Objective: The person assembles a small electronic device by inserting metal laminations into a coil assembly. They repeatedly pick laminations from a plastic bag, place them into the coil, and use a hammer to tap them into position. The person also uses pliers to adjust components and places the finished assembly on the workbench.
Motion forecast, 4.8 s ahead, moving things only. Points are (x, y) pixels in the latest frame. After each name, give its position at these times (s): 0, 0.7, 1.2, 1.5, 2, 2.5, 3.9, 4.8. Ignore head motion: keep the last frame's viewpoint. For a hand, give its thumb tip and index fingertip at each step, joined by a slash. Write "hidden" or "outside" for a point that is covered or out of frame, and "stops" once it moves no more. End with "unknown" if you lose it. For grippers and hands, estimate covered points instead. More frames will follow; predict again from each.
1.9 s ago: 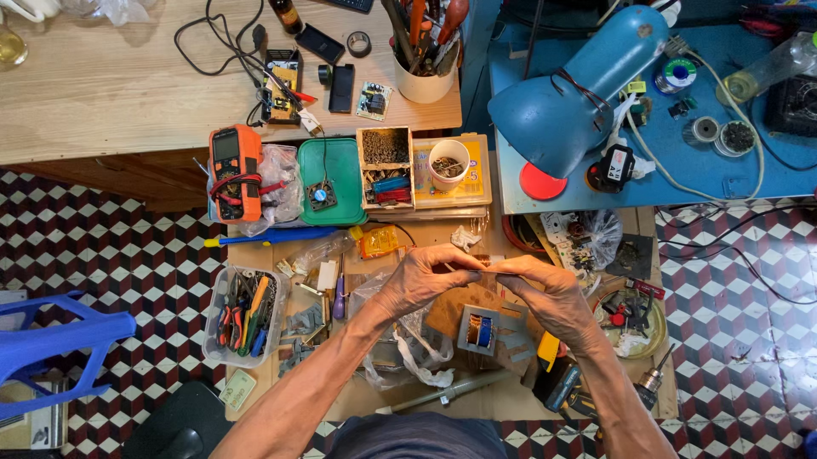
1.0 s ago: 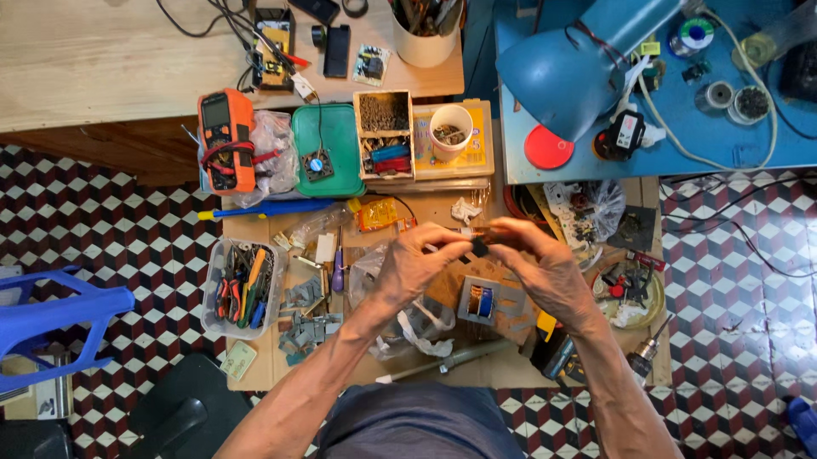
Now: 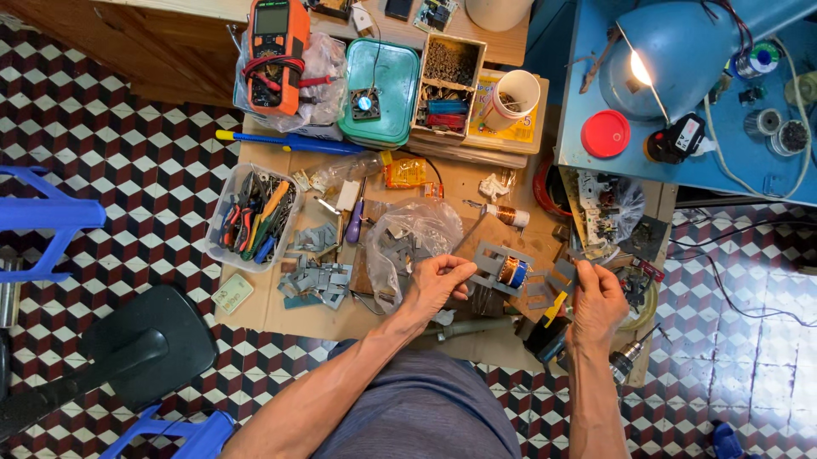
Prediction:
grey E-shaped metal lamination: (560, 278) (551, 289) (549, 288) (551, 293) (544, 293) (538, 292) (548, 299) (520, 318)
left hand: (470, 266)/(470, 268) (473, 266)/(473, 268) (475, 266)/(475, 266) (475, 266)/(476, 263) (473, 265)/(473, 264) (475, 267)/(476, 263) (481, 266)/(480, 264) (479, 263)/(480, 254)
right hand: (586, 264)/(583, 264) (573, 286)/(562, 280) (567, 288)/(558, 281) (567, 292)/(561, 283) (558, 292)/(555, 282) (551, 293)/(548, 285) (562, 299)/(558, 295) (526, 313)/(530, 282)

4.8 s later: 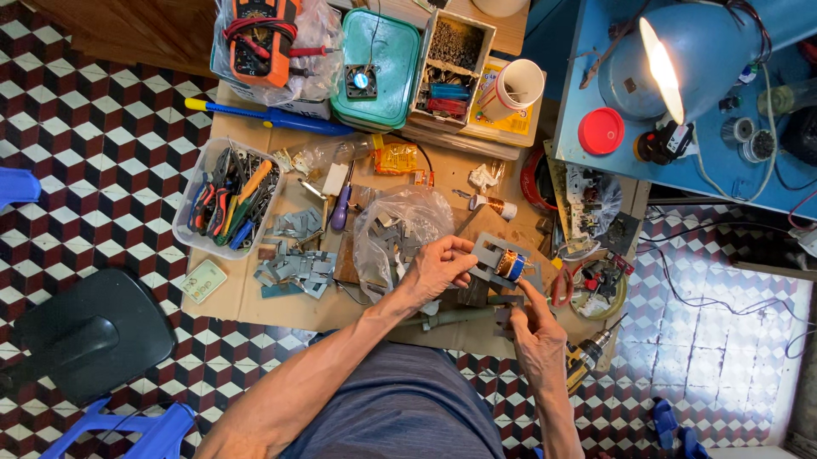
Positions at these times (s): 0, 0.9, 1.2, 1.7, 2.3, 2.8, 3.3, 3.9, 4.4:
grey E-shaped metal lamination: (509, 315) (529, 295) (527, 296) (521, 299) (518, 299) (516, 299) (510, 301) (512, 304) (542, 296)
left hand: (472, 260)/(470, 250) (474, 258)/(473, 251) (473, 258)/(472, 251) (473, 260)/(472, 252) (475, 259)/(471, 249) (474, 257)/(471, 248) (473, 260)/(471, 252) (481, 271)/(477, 248) (492, 297)/(514, 237)
right hand: (516, 310)/(521, 280) (542, 279)/(540, 262) (528, 268)/(528, 263) (523, 269)/(525, 275) (521, 270)/(525, 276) (520, 270)/(525, 278) (516, 273)/(519, 277) (517, 279)/(517, 282) (547, 293)/(545, 277)

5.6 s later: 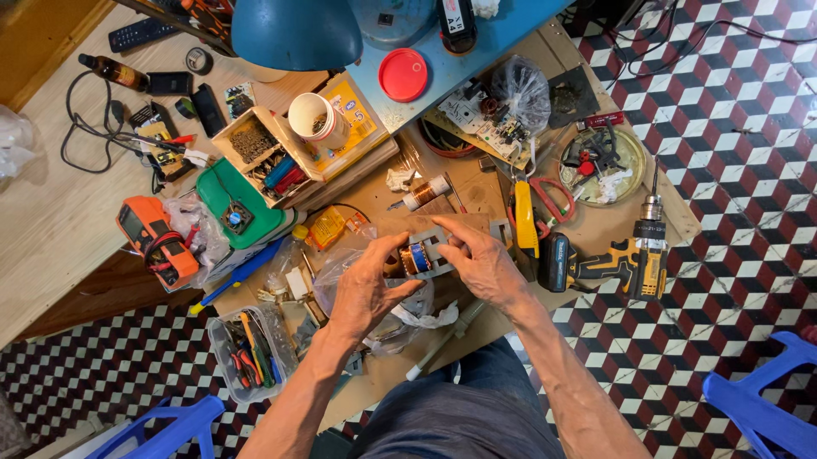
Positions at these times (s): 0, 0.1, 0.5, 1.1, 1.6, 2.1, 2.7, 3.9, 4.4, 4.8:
copper coil with blue tape and grey laminated core: (416, 258) (417, 257) (419, 256) (420, 258) (417, 254) (417, 254) (417, 254) (417, 254) (436, 239) (441, 246)
grey E-shaped metal lamination: (499, 232) (499, 232) (499, 232) (499, 232) (480, 257) (397, 313) (355, 354) (372, 294) (397, 265) (400, 265)
left hand: (419, 286)/(404, 234) (419, 286)/(405, 235) (421, 289)/(401, 227) (420, 285)/(403, 236) (397, 291)/(364, 242) (382, 324)/(384, 313) (335, 349)/(347, 313) (361, 302)/(368, 287) (383, 271)/(386, 253) (388, 269)/(392, 253)
right hand: (441, 251)/(436, 218) (440, 252)/(434, 220) (446, 256)/(446, 253) (476, 246)/(500, 229) (497, 260)/(499, 255) (422, 317)/(421, 302) (392, 370)/(369, 365) (460, 245)/(452, 244) (455, 239)/(460, 233) (456, 245)/(460, 241)

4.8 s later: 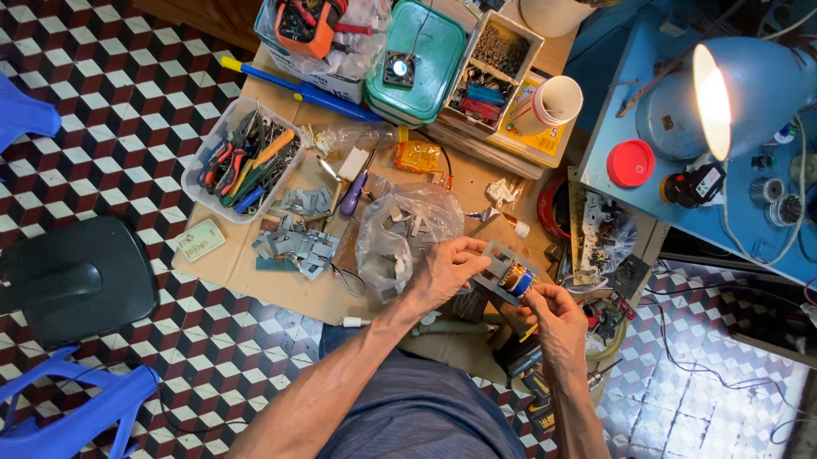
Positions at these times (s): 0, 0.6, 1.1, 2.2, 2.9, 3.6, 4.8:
left hand: (486, 259)/(485, 246) (485, 260)/(486, 251) (489, 260)/(487, 250) (494, 258)/(489, 249) (495, 255)/(491, 244) (496, 267)/(498, 249) (382, 232)/(388, 219)
right hand: (532, 293)/(529, 290) (532, 293)/(530, 293) (531, 291)/(529, 292) (529, 288)/(529, 289) (533, 284)/(531, 286) (532, 291)/(533, 282) (419, 255)/(423, 234)

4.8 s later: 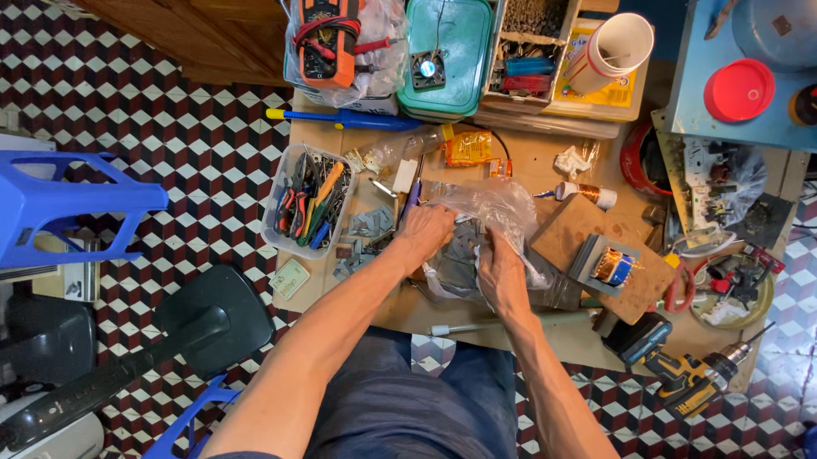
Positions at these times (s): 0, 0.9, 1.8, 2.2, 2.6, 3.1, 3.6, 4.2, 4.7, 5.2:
grey E-shaped metal lamination: hidden hidden hidden hidden hidden hidden hidden hidden (498, 267) (451, 233)
left hand: (447, 233)/(450, 218) (373, 265)/(368, 249) (439, 284)/(461, 266) (404, 318)/(410, 301) (455, 258)/(462, 251) (442, 306)/(423, 292) (459, 328)/(440, 313) (435, 307)/(430, 290) (454, 280)/(450, 256) (437, 232)/(452, 223)
right hand: (489, 250)/(489, 227) (496, 256)/(504, 246) (519, 256)/(520, 256) (462, 289)/(477, 260) (486, 272)/(492, 265) (521, 285)/(531, 286) (495, 280)/(507, 267) (529, 281)/(532, 289) (515, 284)/(506, 282) (487, 266)/(492, 248)

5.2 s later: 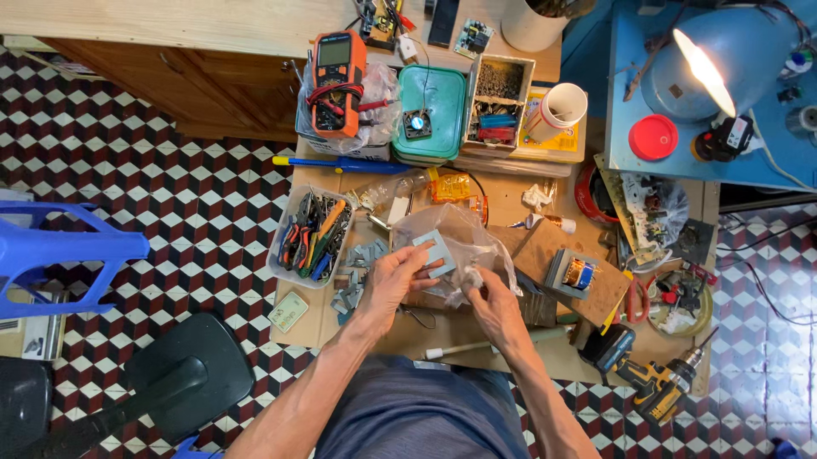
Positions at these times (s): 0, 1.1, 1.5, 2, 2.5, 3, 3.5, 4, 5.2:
grey E-shaped metal lamination: (434, 254) (599, 218) (630, 206) (598, 192) (582, 195) (585, 194) (606, 167) (622, 151) (602, 169)
left hand: (423, 252)/(434, 247) (602, 239)/(591, 230) (637, 202)/(620, 185) (601, 175)/(593, 180) (585, 178)/(581, 185) (589, 180)/(582, 179) (595, 165)/(591, 164) (634, 196)/(630, 160) (585, 171)/(587, 164)
right hand: (466, 283)/(469, 270) (633, 239)/(618, 228) (664, 209)/(646, 206) (621, 180)/(610, 184) (603, 177)/(594, 188) (601, 177)/(592, 189) (633, 170)/(619, 171) (627, 170)/(616, 158) (628, 185)/(625, 174)

